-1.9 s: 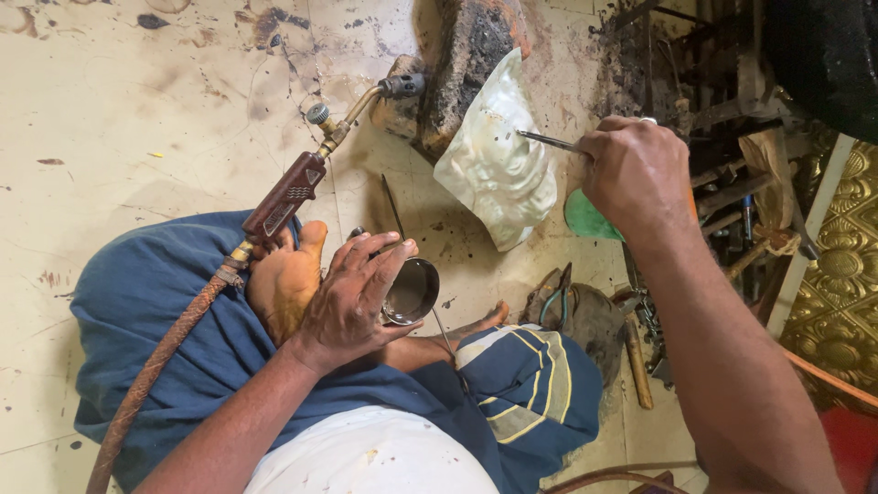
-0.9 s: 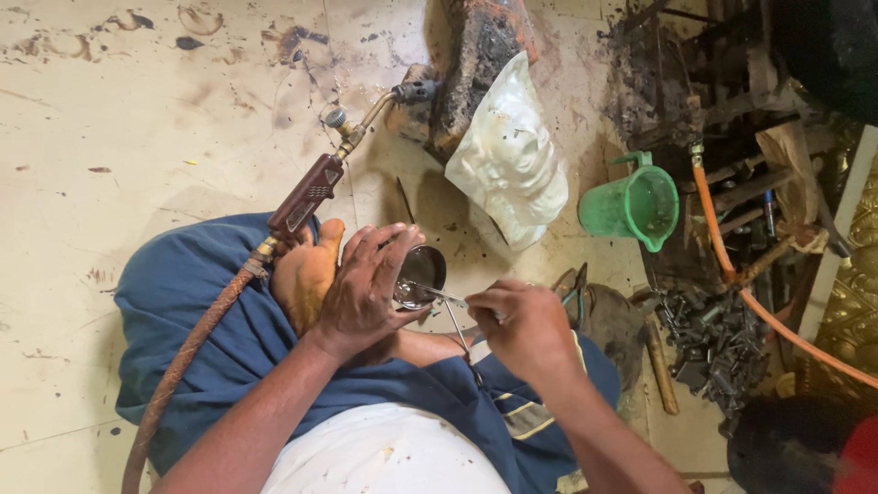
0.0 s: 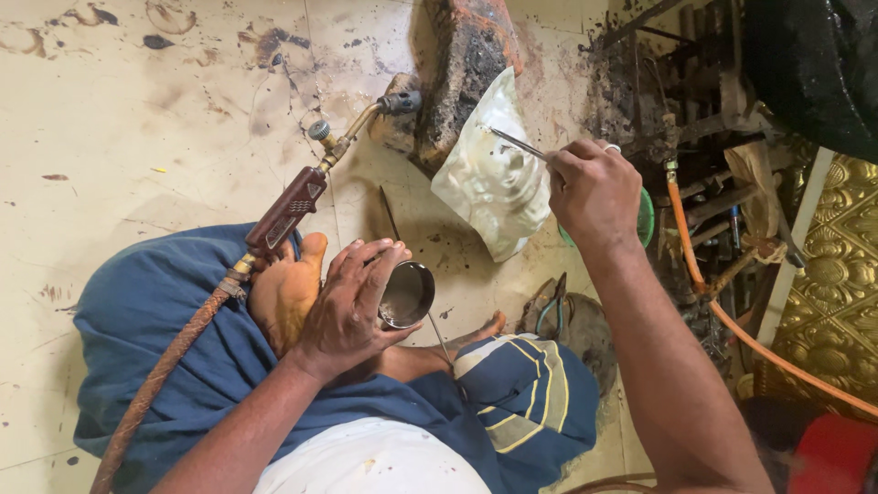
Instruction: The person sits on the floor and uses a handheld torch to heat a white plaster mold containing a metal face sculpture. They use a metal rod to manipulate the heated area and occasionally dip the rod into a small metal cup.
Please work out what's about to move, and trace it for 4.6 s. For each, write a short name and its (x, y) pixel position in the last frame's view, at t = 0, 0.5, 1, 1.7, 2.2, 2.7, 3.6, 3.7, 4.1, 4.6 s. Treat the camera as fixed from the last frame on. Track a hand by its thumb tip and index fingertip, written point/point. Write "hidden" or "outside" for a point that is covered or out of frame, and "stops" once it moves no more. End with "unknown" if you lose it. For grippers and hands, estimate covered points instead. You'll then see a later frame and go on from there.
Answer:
metal tweezers: (523, 145) (525, 145) (531, 148) (528, 144) (526, 141) (528, 143) (538, 147) (543, 147) (536, 157) (535, 156)
right hand: (555, 163)/(546, 160) (561, 160)/(551, 156) (567, 164)/(557, 160) (560, 157)/(551, 151) (559, 148)/(549, 146) (565, 155)/(555, 150) (575, 159)/(567, 154) (581, 167)/(572, 157) (579, 178)/(571, 170) (576, 177)/(568, 169)

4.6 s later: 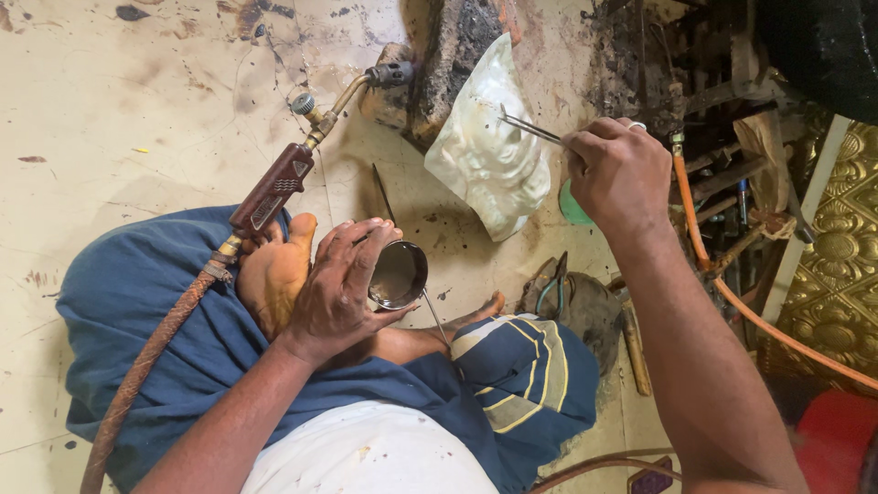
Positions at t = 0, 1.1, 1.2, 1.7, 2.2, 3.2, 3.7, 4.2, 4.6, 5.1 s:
right hand: (579, 153)/(570, 144) (571, 148)/(567, 140) (567, 151)/(562, 141) (565, 154)/(562, 145) (577, 148)/(571, 138) (574, 145)/(568, 133) (566, 150)/(566, 132) (571, 149)/(566, 132) (583, 154)/(578, 135) (556, 167)/(555, 158)

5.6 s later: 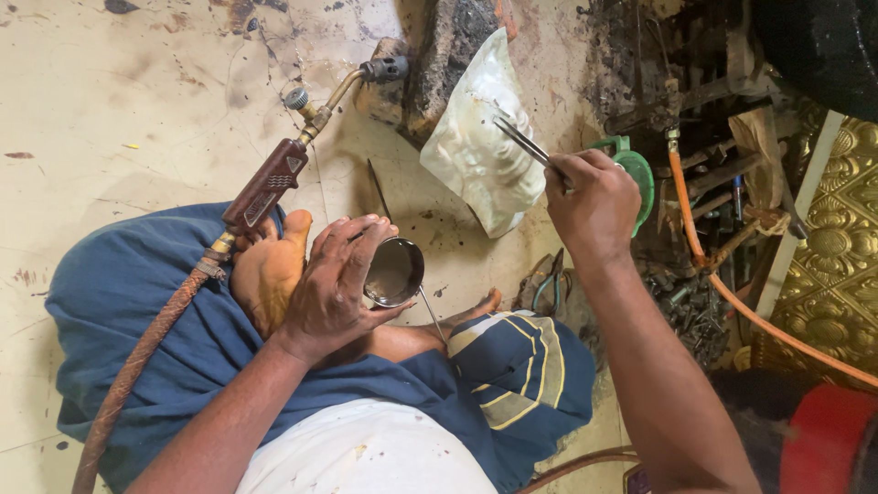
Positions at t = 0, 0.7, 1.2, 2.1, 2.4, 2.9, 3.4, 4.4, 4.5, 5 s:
small round metal cup: (394, 270) (394, 272) (394, 273) (393, 262) (379, 209) (356, 145) (382, 156) stops
metal tweezers: (525, 143) (522, 150) (521, 150) (496, 273) (460, 250) (475, 248) stops
gas torch with maroon handle: (295, 148) (295, 148) (295, 148) (295, 148) (295, 148) (295, 148) (295, 148) (356, 207) (435, 270) (458, 286)
left hand: (403, 303)/(386, 223) (406, 303)/(386, 223) (405, 302)/(386, 222) (401, 293)/(388, 217) (395, 233)/(362, 166) (375, 169)/(329, 110) (410, 221)/(389, 144) (347, 313)/(337, 226) (422, 367)/(412, 276) (460, 354)/(467, 264)
right hand: (552, 168)/(552, 159) (544, 178)/(544, 170) (544, 180)/(542, 172) (514, 303)/(523, 287) (473, 270)/(470, 254) (423, 298)/(431, 275) (534, 349)/(533, 304) (498, 307)/(538, 200) (456, 264)/(493, 207) (493, 226)/(499, 206)

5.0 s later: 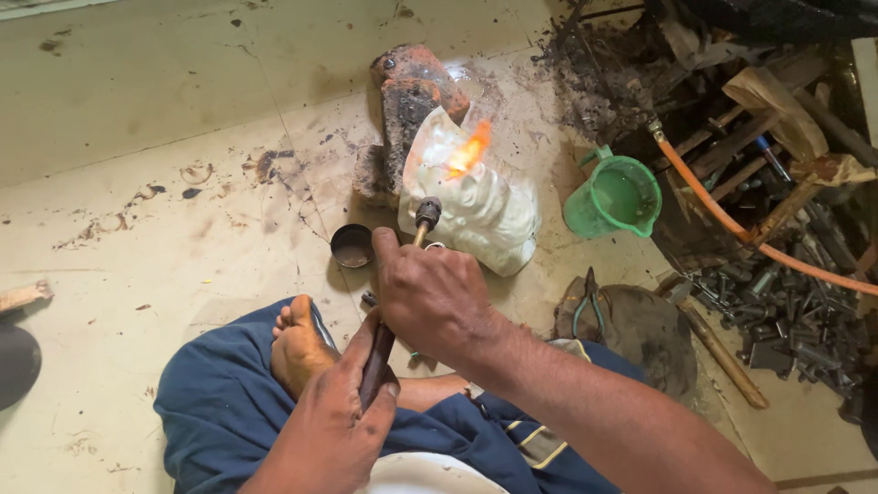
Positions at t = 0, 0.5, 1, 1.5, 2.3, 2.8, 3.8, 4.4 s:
gas torch with maroon handle: (383, 327) (390, 322) (389, 319) (384, 320) (340, 322) (339, 326) (352, 284) (360, 290)
long thin metal rod: (398, 318) (398, 318) (398, 318) (398, 318) (398, 318) (398, 318) (413, 305) (439, 363)
green plastic jug: (613, 198) (613, 198) (613, 198) (613, 198) (613, 194) (619, 201) (607, 260) (607, 260)
left hand: (390, 385)/(386, 307) (384, 389)/(390, 300) (383, 393)/(380, 303) (380, 381)/(384, 307) (337, 377)/(327, 304) (339, 381)/(335, 303) (360, 331)/(352, 265) (360, 341)/(357, 272)
right hand: (393, 270)/(392, 254) (396, 270)/(397, 251) (393, 269)/(398, 256) (363, 264)/(385, 250) (599, 248)/(629, 220) (613, 238)/(628, 231) (419, 352)/(429, 320) (427, 313)/(437, 277)

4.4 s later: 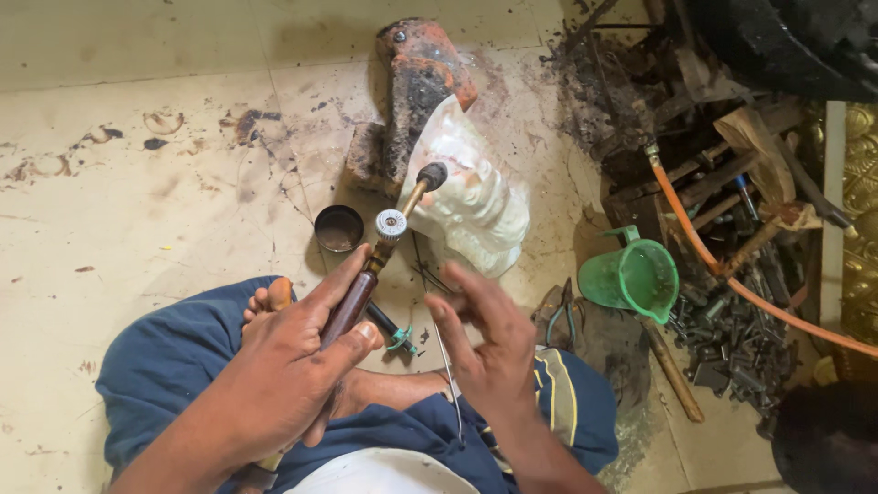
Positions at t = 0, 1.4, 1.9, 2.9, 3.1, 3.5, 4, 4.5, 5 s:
gas torch with maroon handle: (366, 279) (364, 285) (356, 284) (361, 289) (358, 287) (354, 289) (350, 286) (354, 287) (378, 290)
long thin metal rod: (447, 364) (473, 330) (522, 233) (513, 230) (520, 225) (524, 219) (519, 209) (524, 208) (395, 88)
left hand: (369, 338)/(362, 257) (361, 347)/(365, 268) (362, 345)/(364, 265) (365, 348)/(367, 270) (356, 351)/(362, 271) (359, 347)/(357, 275) (354, 350)/(353, 274) (356, 351)/(355, 274) (385, 344)/(396, 250)
right hand: (437, 309)/(451, 272) (535, 400)/(535, 376) (580, 309)/(579, 292) (571, 300)/(573, 282) (573, 297)/(576, 281) (580, 294)/(582, 276) (583, 277)/(578, 258) (589, 279)/(587, 259) (393, 258)/(402, 218)

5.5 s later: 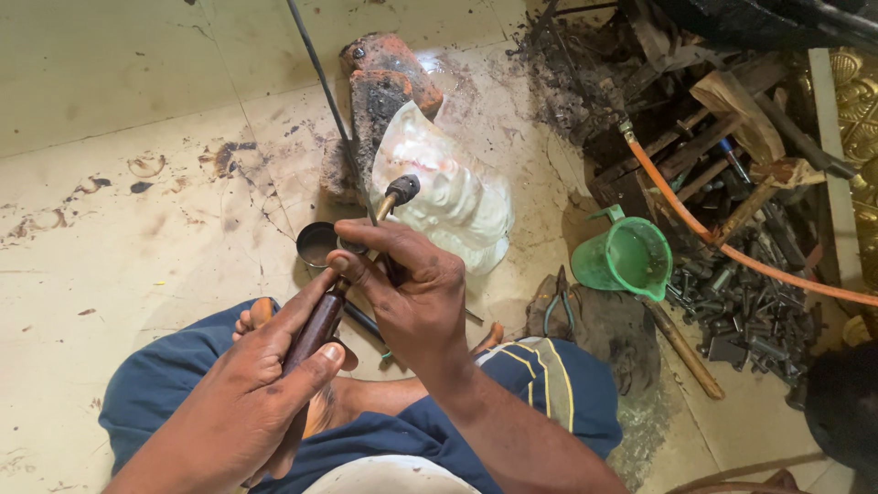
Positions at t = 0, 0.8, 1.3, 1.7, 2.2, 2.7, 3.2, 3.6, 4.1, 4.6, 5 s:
gas torch with maroon handle: (335, 295) (327, 286) (322, 299) (316, 295) (316, 302) (306, 300) stops
long thin metal rod: (336, 113) (547, 162) (302, 143) (293, 143) (460, 132) (513, 197) (505, 201) (506, 199) stops
left hand: (338, 358)/(341, 280) (325, 346)/(326, 277) (328, 365)/(334, 288) (326, 356)/(327, 286) (296, 364)/(312, 293) (289, 359)/(305, 292) (287, 360)/(306, 290) (287, 365)/(306, 292) (285, 364)/(304, 294) stops
right hand: (336, 258)/(343, 226) (632, 261)/(631, 235) (324, 269)/(328, 227) (307, 270)/(319, 216) (538, 244)/(531, 223) (604, 245)/(592, 225) (598, 247)/(578, 225) (600, 246)/(584, 224) (600, 240)/(587, 222) stops

